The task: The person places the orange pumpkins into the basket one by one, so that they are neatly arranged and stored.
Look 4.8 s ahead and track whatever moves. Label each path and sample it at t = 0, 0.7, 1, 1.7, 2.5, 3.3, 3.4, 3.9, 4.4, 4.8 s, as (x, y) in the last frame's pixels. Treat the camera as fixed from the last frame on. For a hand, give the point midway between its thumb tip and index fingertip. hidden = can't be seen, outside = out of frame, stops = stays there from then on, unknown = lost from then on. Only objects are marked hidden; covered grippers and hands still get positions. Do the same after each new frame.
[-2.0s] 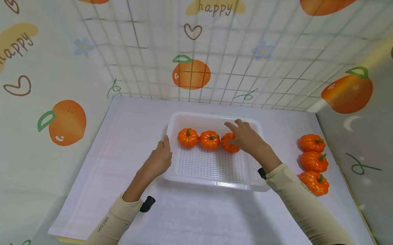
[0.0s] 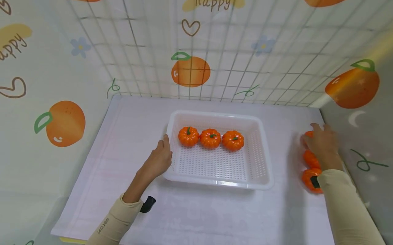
small orange pumpkin: (315, 140) (314, 139) (314, 139) (315, 138) (307, 123) (295, 111) (293, 110) (280, 105) (267, 104) (250, 108)
right hand: (315, 130) (317, 135) (316, 136) (317, 135) (310, 121) (299, 110) (296, 109) (284, 106) (272, 106) (256, 110)

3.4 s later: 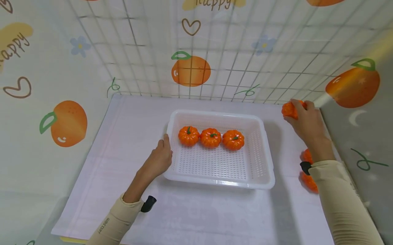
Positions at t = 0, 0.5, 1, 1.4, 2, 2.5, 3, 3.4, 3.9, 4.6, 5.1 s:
small orange pumpkin: (294, 110) (281, 105) (268, 104) (250, 107) (232, 115) (216, 124) (199, 138) (193, 148) (191, 155) (188, 162) (189, 162)
right hand: (297, 109) (285, 106) (272, 106) (256, 110) (239, 119) (223, 129) (209, 143) (203, 152) (202, 160) (200, 165) (200, 164)

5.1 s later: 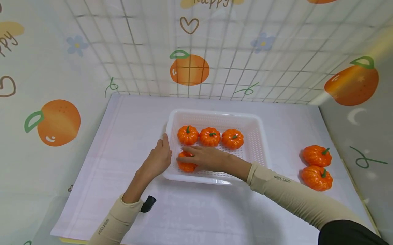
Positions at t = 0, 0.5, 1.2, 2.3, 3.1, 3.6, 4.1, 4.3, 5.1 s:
small orange pumpkin: (317, 156) (317, 156) (317, 156) (317, 156) (318, 155) (318, 155) (318, 154) (317, 151) (304, 135)
right hand: (199, 164) (203, 157) (232, 136) (312, 134) (319, 150) (318, 151) (318, 150) (317, 147) (306, 131)

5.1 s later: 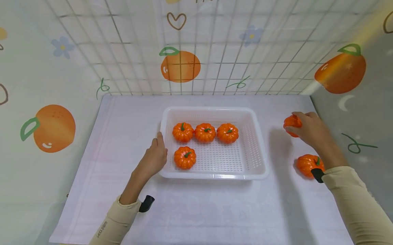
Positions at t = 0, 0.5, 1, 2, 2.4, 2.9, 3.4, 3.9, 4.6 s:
small orange pumpkin: (295, 126) (280, 118) (261, 116) (220, 125) (208, 135) (205, 148) (206, 153) (205, 156) (206, 156)
right hand: (298, 122) (283, 115) (266, 115) (226, 129) (215, 139) (210, 149) (214, 156) (212, 159) (212, 160)

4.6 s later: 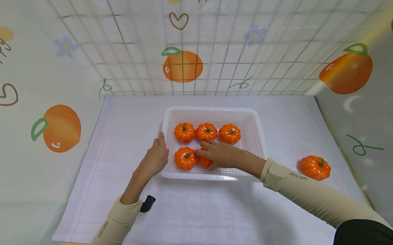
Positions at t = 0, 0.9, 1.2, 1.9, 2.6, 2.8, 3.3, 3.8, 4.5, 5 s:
small orange pumpkin: (315, 167) (315, 167) (315, 167) (315, 167) (315, 167) (313, 168) (313, 167) (313, 166) (308, 156) (299, 141)
right hand: (214, 161) (225, 140) (249, 125) (304, 135) (316, 157) (317, 161) (318, 163) (319, 162) (313, 153) (303, 137)

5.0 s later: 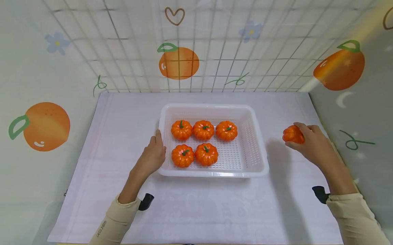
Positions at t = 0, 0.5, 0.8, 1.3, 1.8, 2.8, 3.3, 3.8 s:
small orange pumpkin: (294, 136) (280, 126) (270, 124) (254, 121) (240, 124) (225, 139) (227, 149) (228, 152)
right hand: (298, 133) (284, 124) (275, 123) (259, 121) (244, 126) (231, 141) (232, 148) (232, 149)

